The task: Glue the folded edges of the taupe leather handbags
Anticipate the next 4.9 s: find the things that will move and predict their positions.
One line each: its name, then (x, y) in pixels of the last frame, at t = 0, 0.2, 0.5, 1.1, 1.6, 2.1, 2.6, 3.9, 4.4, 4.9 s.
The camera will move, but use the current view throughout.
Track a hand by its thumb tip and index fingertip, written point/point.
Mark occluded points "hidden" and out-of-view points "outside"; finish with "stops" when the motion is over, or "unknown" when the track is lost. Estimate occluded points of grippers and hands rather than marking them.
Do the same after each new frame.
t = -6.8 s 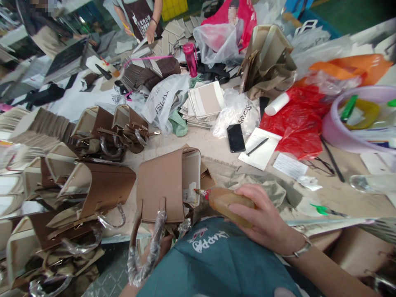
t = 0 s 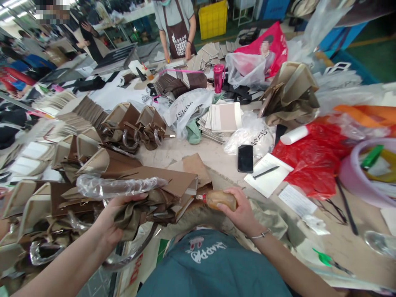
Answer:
taupe leather handbag with wrapped handles: (152, 191) (157, 184) (166, 173) (167, 170) (167, 169) (169, 166) (171, 159) (174, 157) stops
amber glue squeeze bottle with red cap: (219, 200) (218, 200) (220, 202) (221, 200) (220, 198) (223, 193) (225, 186) (226, 177) (231, 167) (236, 158)
right hand: (220, 203)/(224, 194) (219, 204)/(223, 195) (221, 209)/(219, 200) (222, 208)/(223, 199) (221, 207)/(222, 197) (223, 199)/(226, 191) (225, 189)/(229, 181) (226, 183)/(229, 175) (232, 174)/(238, 165) (234, 166)/(243, 157)

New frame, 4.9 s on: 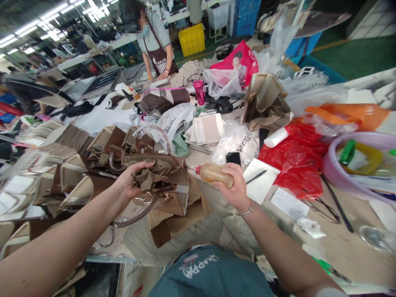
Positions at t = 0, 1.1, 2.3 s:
amber glue squeeze bottle with red cap: (215, 174) (222, 173) (213, 188)
right hand: (215, 182)/(222, 172) (222, 179)/(230, 169) (214, 191)/(217, 183)

